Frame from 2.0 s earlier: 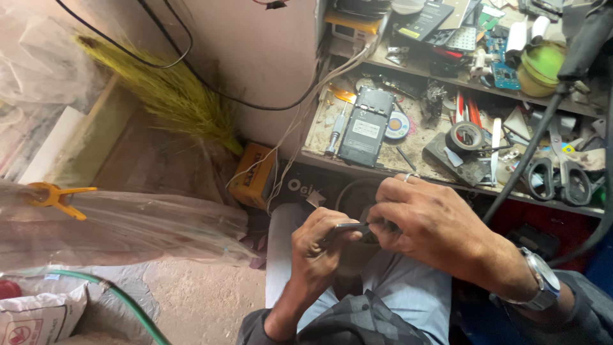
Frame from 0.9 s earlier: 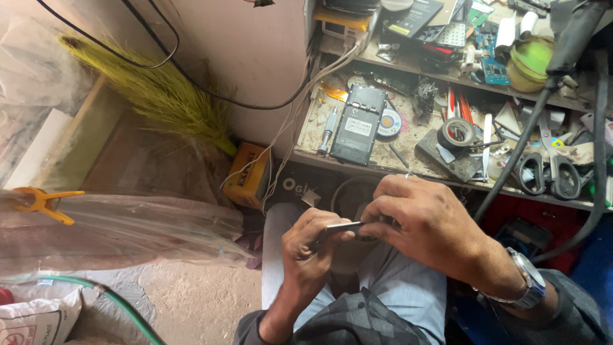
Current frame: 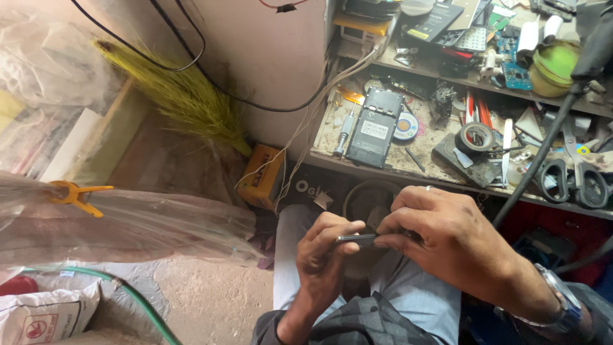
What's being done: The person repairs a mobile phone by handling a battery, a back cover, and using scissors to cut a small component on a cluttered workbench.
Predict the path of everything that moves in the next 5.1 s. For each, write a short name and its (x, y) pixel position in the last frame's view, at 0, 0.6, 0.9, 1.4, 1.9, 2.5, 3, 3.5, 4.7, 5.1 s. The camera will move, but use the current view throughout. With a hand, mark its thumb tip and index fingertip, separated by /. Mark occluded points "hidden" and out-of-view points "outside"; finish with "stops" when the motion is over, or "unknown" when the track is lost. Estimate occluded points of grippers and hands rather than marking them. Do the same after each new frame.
flat grey phone battery: (358, 239) (357, 241) (353, 240) (349, 244) (352, 245) (353, 246) (359, 252) (354, 250) (343, 247) (341, 252)
left hand: (361, 245)/(360, 224) (359, 249)/(362, 233) (352, 243)/(353, 231) (349, 246)/(349, 236) (354, 249)/(355, 233) (354, 252)/(356, 237) (363, 257)/(363, 244) (357, 256)/(358, 242) (336, 249)/(341, 240) (337, 256)/(339, 245)
right hand: (383, 248)/(386, 232) (381, 250)/(385, 234) (383, 259)/(380, 229) (369, 255)/(367, 235) (372, 255)/(372, 238) (376, 256)/(374, 238) (382, 260)/(380, 244) (378, 258)/(377, 242) (371, 260)/(369, 236) (370, 259)/(366, 248)

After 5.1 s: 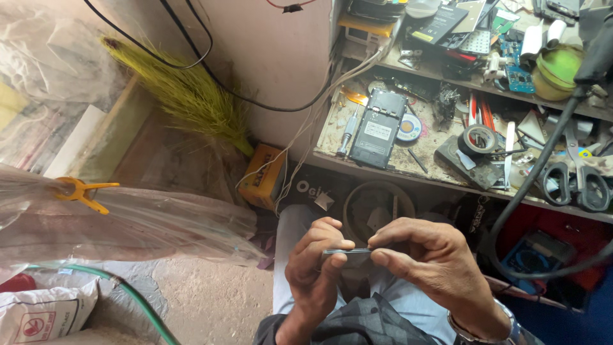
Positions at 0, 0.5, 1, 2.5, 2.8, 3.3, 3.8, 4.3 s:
flat grey phone battery: (349, 252) (349, 251) (356, 253) (378, 225) (380, 230) (394, 239) (397, 251) (396, 257)
left hand: (346, 256)/(348, 245) (347, 252)/(347, 244) (356, 257)/(352, 246) (378, 227)/(377, 219) (384, 228)/(380, 221) (391, 280)/(396, 202) (386, 243)/(374, 199) (387, 249)/(386, 233)
right hand: (378, 259)/(374, 248) (378, 261)/(377, 248) (377, 265)/(381, 248) (387, 246)/(399, 224) (389, 247)/(402, 226) (413, 251)/(424, 233) (419, 258)/(433, 239) (411, 264)/(419, 246)

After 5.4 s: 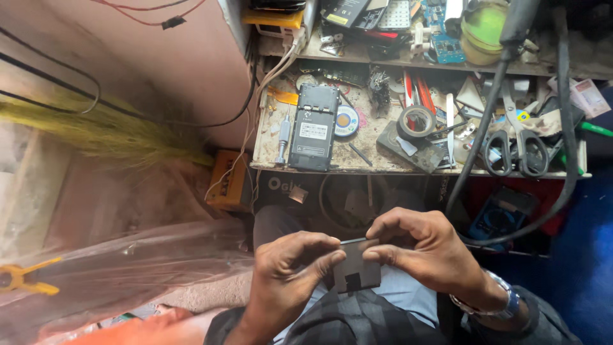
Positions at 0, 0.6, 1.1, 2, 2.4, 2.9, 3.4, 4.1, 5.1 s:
flat grey phone battery: (356, 265) (352, 308) (355, 313) (336, 293) (341, 287) (340, 286) (339, 287) (340, 292) (333, 295)
left hand: (339, 257)/(335, 247) (343, 316)/(324, 299) (352, 335)/(335, 316) (349, 305)/(338, 280) (334, 296)/(332, 265) (333, 290)/(331, 260) (332, 291)/(330, 263) (324, 301)/(326, 285) (324, 303)/(321, 275)
right hand: (372, 256)/(372, 240) (375, 300)/(384, 291) (382, 311)/(382, 310) (354, 300)/(361, 285) (358, 281)/(359, 263) (357, 278)/(355, 256) (356, 276)/(354, 256) (360, 268)/(352, 269) (358, 272)/(347, 275)

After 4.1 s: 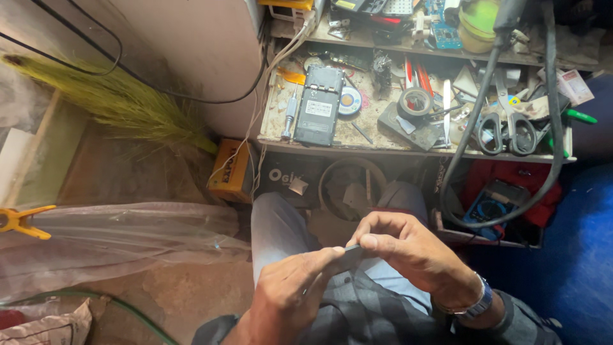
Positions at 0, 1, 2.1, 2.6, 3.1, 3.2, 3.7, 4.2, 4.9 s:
flat grey phone battery: (347, 259) (339, 264) (340, 249) (343, 243) (347, 243) (348, 239) (336, 161) (324, 123) (331, 126)
left hand: (331, 267)/(335, 249) (331, 271)/(329, 242) (334, 278)/(322, 241) (354, 263)/(346, 252) (334, 249)/(331, 238) (333, 242)/(328, 227) (327, 174)/(323, 150) (309, 117)/(311, 105) (313, 144)/(309, 123)
right hand: (366, 239)/(358, 242) (364, 244)/(353, 249) (361, 247)/(358, 240) (352, 253)/(350, 242) (360, 250)/(361, 238) (360, 244)/(358, 236) (357, 165)/(350, 163) (371, 176)/(363, 170) (375, 192)/(372, 189)

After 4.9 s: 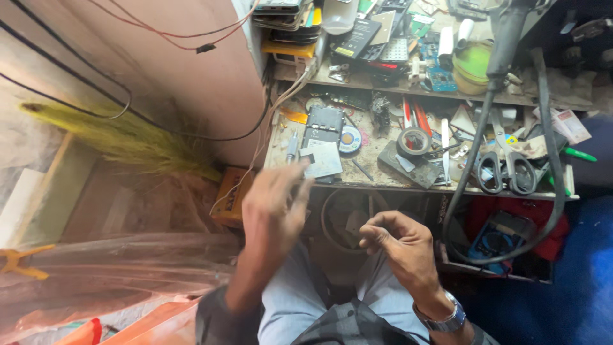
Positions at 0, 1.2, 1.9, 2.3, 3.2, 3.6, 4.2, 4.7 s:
small translucent glue nozzle: hidden hidden outside (277, 329) (384, 187) (382, 177) (380, 163) (377, 164)
left hand: (307, 184)/(303, 165) (204, 342)/(205, 331) (249, 309)/(245, 296) (259, 303)/(256, 290) (390, 198)/(383, 181) (391, 185)/(384, 164) (378, 151)/(377, 136) (360, 198)/(356, 190)
right hand: (370, 228)/(367, 225) outside outside (275, 343)/(255, 330) (419, 198)/(431, 188) (417, 181)/(431, 178) (435, 185)/(444, 187) (429, 197)/(431, 193)

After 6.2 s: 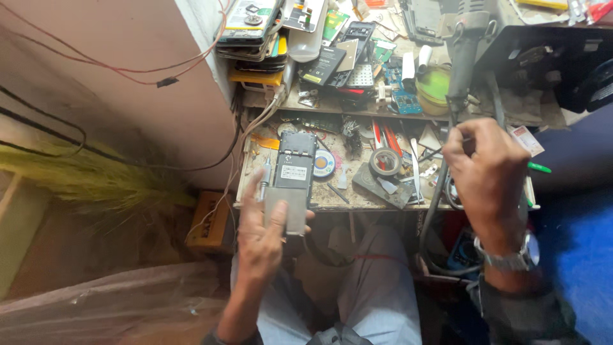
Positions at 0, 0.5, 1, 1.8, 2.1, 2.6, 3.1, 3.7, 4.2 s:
flat grey phone battery: (285, 211) (325, 242) (319, 256) (315, 263) (323, 269) (339, 291) (348, 272) (319, 266) (315, 265)
thin black plastic frame strip: (436, 151) (348, 227) (326, 255) (324, 256) (330, 254) (350, 270) (453, 182) (358, 242) (356, 247)
left hand: (283, 205)/(276, 175) (359, 269)/(336, 225) (331, 253)/(323, 238) (322, 261)/(323, 252) (321, 263)/(326, 256) (351, 277)/(353, 280) (352, 271)/(359, 264) (328, 265)/(331, 251) (315, 260)/(322, 246)
right hand: (449, 135)/(461, 136) (356, 214)/(354, 208) (343, 245)/(339, 238) (343, 251)/(336, 249) (350, 245)/(342, 245) (363, 281)/(361, 272) (439, 163)/(446, 162) (362, 244)/(351, 244) (361, 250)/(355, 242)

